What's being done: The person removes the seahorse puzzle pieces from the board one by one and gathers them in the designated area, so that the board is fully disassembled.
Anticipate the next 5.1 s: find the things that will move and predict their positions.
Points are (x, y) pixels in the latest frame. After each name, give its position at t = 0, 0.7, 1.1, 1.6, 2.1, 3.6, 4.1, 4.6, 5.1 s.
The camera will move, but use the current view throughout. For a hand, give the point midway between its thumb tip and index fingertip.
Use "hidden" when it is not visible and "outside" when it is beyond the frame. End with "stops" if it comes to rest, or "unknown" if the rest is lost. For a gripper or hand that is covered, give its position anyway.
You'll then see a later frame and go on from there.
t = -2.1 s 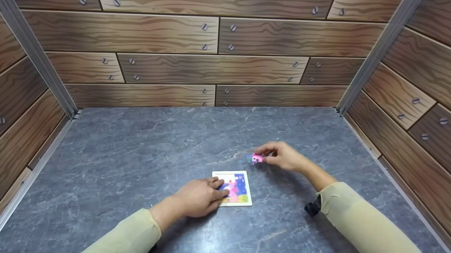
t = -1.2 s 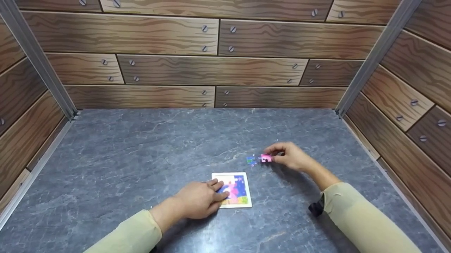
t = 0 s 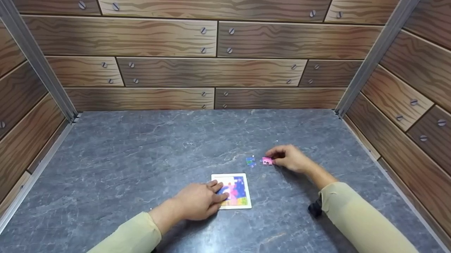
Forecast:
left hand: (232, 201) (232, 201) (232, 201) (233, 199) (243, 198) (243, 201) unknown
right hand: (275, 162) (276, 162) (275, 161) (276, 157) (265, 162) (245, 183) stops

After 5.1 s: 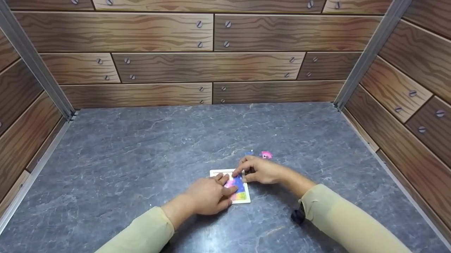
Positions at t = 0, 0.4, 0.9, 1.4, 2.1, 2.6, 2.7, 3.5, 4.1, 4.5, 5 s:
dark blue-purple puzzle piece: (238, 176) (238, 176) (238, 176) (238, 176) (238, 176) (238, 176) (238, 176) (238, 176) (238, 174) (239, 174) (246, 167)
right hand: (244, 180) (244, 180) (244, 181) (244, 181) (244, 181) (244, 181) (244, 181) (245, 181) (245, 176) (245, 175) (252, 168)

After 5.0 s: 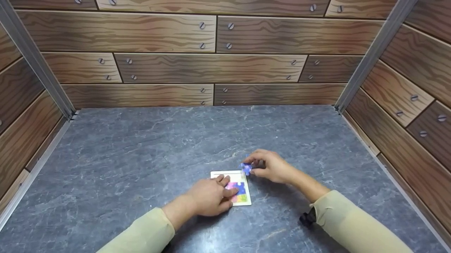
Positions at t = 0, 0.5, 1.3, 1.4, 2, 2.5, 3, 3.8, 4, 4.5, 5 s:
dark blue-purple puzzle piece: (247, 169) (257, 161) (270, 156) (272, 156) (280, 155) (284, 157) stops
right hand: (253, 170) (264, 163) (278, 158) (279, 157) (287, 157) (290, 158) (290, 158) (291, 159) (291, 158) (289, 157) (269, 161)

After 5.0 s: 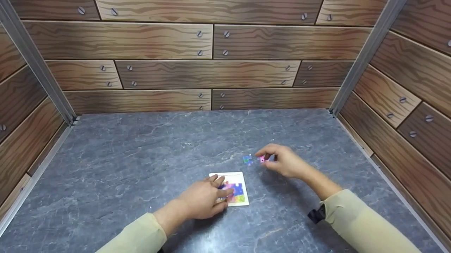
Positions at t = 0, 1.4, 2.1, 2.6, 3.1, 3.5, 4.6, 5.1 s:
left hand: (237, 197) (226, 204) stops
right hand: (265, 163) (229, 187) stops

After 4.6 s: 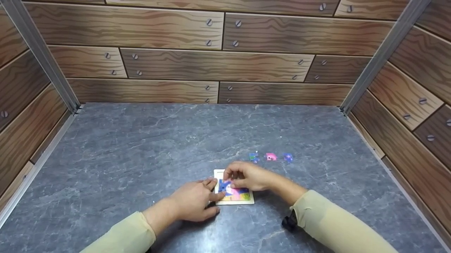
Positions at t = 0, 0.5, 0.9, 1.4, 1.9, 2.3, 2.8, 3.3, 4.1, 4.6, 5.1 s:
blue puzzle piece with white patch: (224, 186) (224, 186) (224, 186) (223, 186) (223, 186) (222, 185) (226, 180) (242, 172) (257, 169) stops
right hand: (234, 185) (234, 185) (235, 186) (234, 186) (233, 187) (232, 188) (236, 182) (249, 174) (265, 171) stops

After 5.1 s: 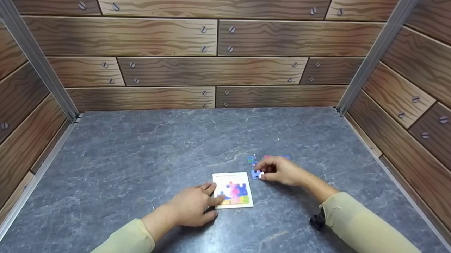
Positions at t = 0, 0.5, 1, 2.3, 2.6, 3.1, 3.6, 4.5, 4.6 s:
right hand: (264, 177) (265, 177) (264, 177) (263, 176) (253, 179) (242, 184) (239, 187) stops

